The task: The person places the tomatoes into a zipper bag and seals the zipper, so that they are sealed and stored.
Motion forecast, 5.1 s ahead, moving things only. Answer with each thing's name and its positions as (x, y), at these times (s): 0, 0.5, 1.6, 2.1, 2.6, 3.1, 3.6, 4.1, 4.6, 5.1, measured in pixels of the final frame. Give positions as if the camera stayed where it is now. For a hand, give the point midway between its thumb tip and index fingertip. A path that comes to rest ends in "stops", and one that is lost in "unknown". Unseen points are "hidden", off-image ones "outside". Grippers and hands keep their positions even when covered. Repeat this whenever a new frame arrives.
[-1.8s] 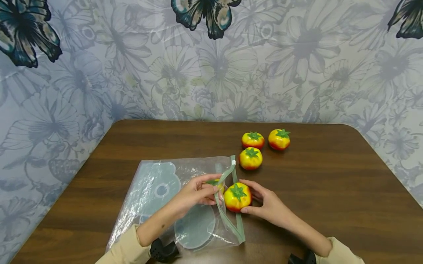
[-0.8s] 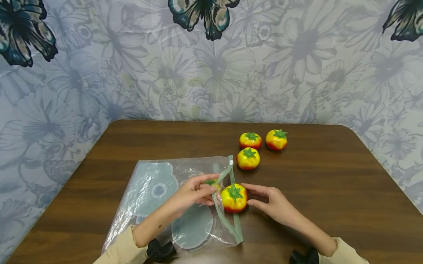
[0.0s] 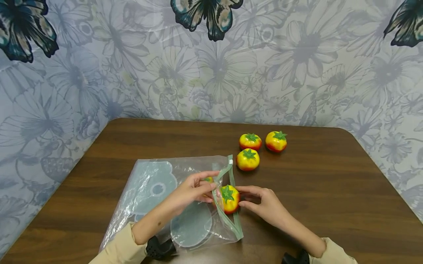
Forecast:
yellow-red tomato: (227, 199) (223, 201) (214, 207) (215, 207) (210, 207) stops
right hand: (237, 199) (235, 200) (230, 210) (231, 206) (229, 211) (228, 213) (238, 197) (259, 159) (261, 154) (256, 159)

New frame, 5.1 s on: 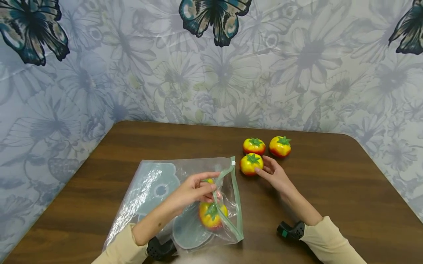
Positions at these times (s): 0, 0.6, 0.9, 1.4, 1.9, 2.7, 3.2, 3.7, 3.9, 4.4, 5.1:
yellow-red tomato: (251, 164) (250, 163) (251, 163) (250, 163) (250, 165) (255, 170) (254, 174) (244, 184) (239, 187) stops
right hand: (260, 163) (257, 162) (257, 163) (256, 163) (256, 164) (260, 169) (259, 175) (249, 185) (244, 188) (237, 190) (241, 188)

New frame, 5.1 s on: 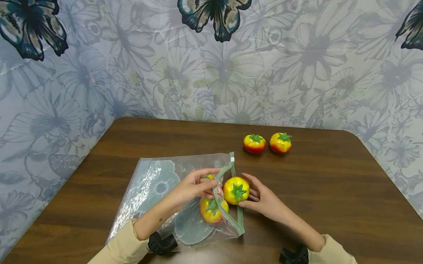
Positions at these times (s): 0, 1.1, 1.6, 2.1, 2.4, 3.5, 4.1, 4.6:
yellow-red tomato: (236, 191) (233, 190) (227, 192) (224, 192) (224, 192) (216, 191) stops
right hand: (240, 189) (238, 191) (233, 193) (230, 192) (232, 191) (226, 190) (248, 170) (265, 145)

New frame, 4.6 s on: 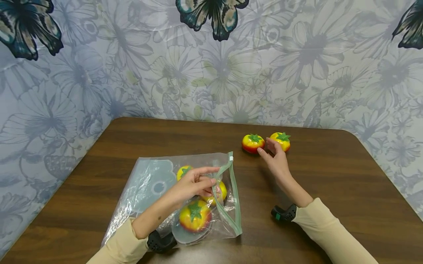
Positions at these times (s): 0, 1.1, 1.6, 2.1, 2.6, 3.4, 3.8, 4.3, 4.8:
yellow-red tomato: (252, 144) (253, 144) (251, 147) (249, 153) (248, 158) (246, 174) (248, 181) (242, 196) (238, 206)
right hand: (264, 144) (257, 141) (254, 146) (252, 151) (251, 156) (249, 170) (251, 178) (246, 193) (242, 203)

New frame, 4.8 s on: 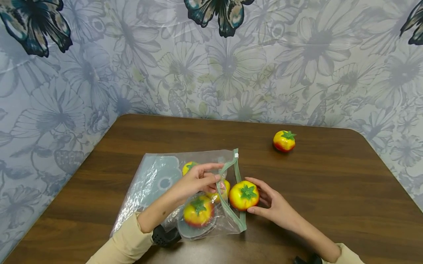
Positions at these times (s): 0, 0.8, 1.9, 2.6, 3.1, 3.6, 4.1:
yellow-red tomato: (244, 196) (240, 197) (235, 197) (233, 196) (229, 196) (220, 195) (214, 197)
right hand: (247, 195) (241, 196) (245, 196) (247, 198) (238, 195) (230, 193) (226, 194)

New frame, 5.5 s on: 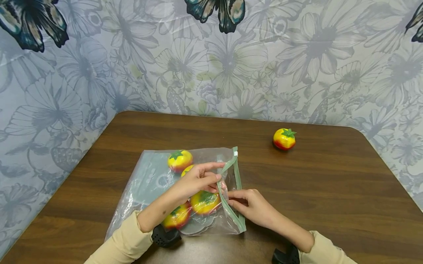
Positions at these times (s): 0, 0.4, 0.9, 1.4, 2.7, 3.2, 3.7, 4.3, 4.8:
right hand: (225, 202) (229, 198) (249, 183) (273, 158) (290, 133) (289, 132) (286, 133) (286, 133) (281, 135)

